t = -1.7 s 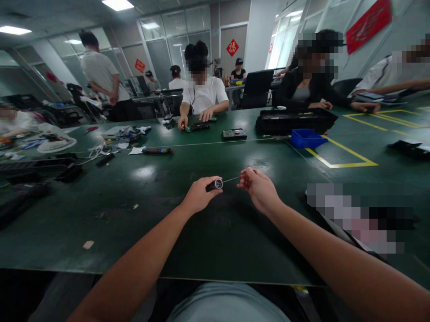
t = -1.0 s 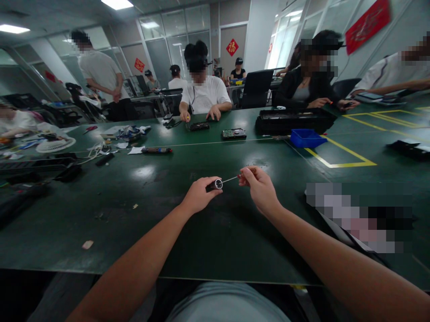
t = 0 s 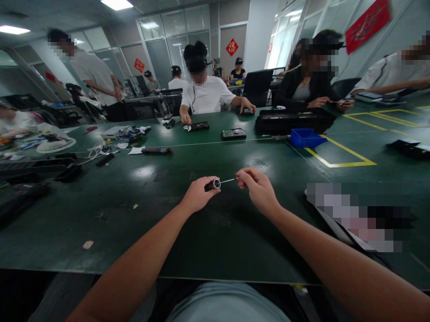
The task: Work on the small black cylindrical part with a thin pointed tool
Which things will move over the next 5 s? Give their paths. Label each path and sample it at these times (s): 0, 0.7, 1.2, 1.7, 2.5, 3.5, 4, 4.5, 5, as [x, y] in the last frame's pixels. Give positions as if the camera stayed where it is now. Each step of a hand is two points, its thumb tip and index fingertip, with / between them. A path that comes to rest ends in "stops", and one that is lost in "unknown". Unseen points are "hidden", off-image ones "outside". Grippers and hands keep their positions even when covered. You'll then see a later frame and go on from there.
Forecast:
right hand: [239, 171]/[236, 178] [242, 171]/[239, 172] [251, 163]/[246, 172] [243, 170]/[239, 174] stops

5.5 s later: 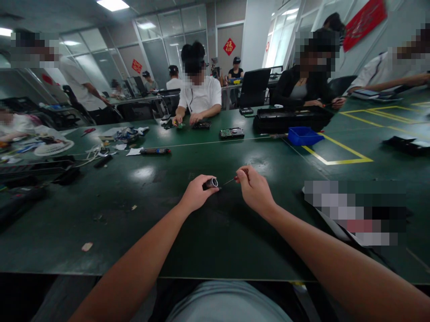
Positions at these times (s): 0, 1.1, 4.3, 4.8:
left hand: [217, 189]/[216, 179] [224, 193]/[222, 188] unknown

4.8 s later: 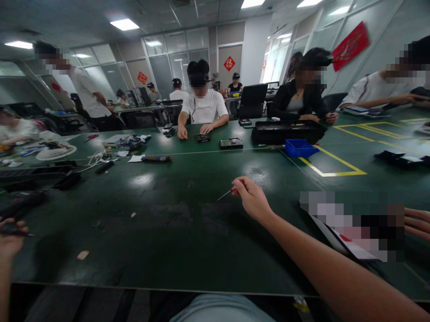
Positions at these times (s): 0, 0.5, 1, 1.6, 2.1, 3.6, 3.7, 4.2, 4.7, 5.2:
black cylindrical part with silver ring: hidden [50, 204] [170, 188] [213, 198] [208, 192] [210, 194] [210, 194] [213, 196] [212, 194] [210, 193]

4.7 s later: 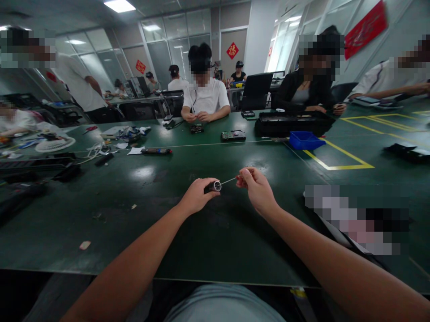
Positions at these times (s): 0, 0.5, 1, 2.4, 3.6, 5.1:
right hand: [242, 169]/[240, 173] [235, 177]/[238, 182] [237, 176]/[234, 175] [243, 168]/[241, 174] [236, 176]/[235, 179] [245, 168]/[242, 174]

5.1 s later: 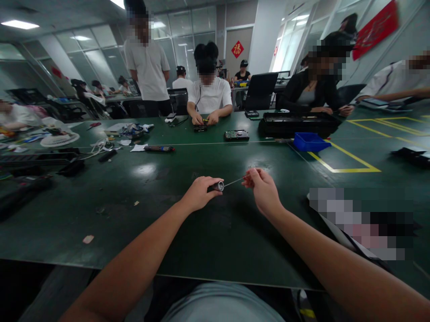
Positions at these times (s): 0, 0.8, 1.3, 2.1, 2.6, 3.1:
black cylindrical part with silver ring: [217, 186] [219, 189] [218, 189] [206, 176] [219, 185] [223, 189]
left hand: [221, 193]/[225, 181] [222, 196]/[225, 185] [222, 197]/[225, 185] [212, 174]/[213, 168] [226, 188]/[227, 186] [229, 194]/[226, 192]
right hand: [250, 168]/[246, 174] [243, 175]/[241, 178] [243, 175]/[240, 178] [245, 174]/[242, 177] stops

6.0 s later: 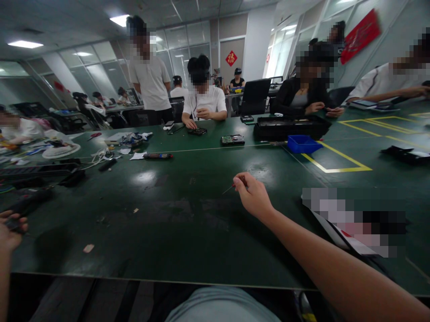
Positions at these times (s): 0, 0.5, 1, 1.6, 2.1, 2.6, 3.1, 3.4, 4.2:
black cylindrical part with silver ring: hidden hidden hidden [100, 179] [192, 176] [210, 186] [210, 187] [211, 189] [213, 191]

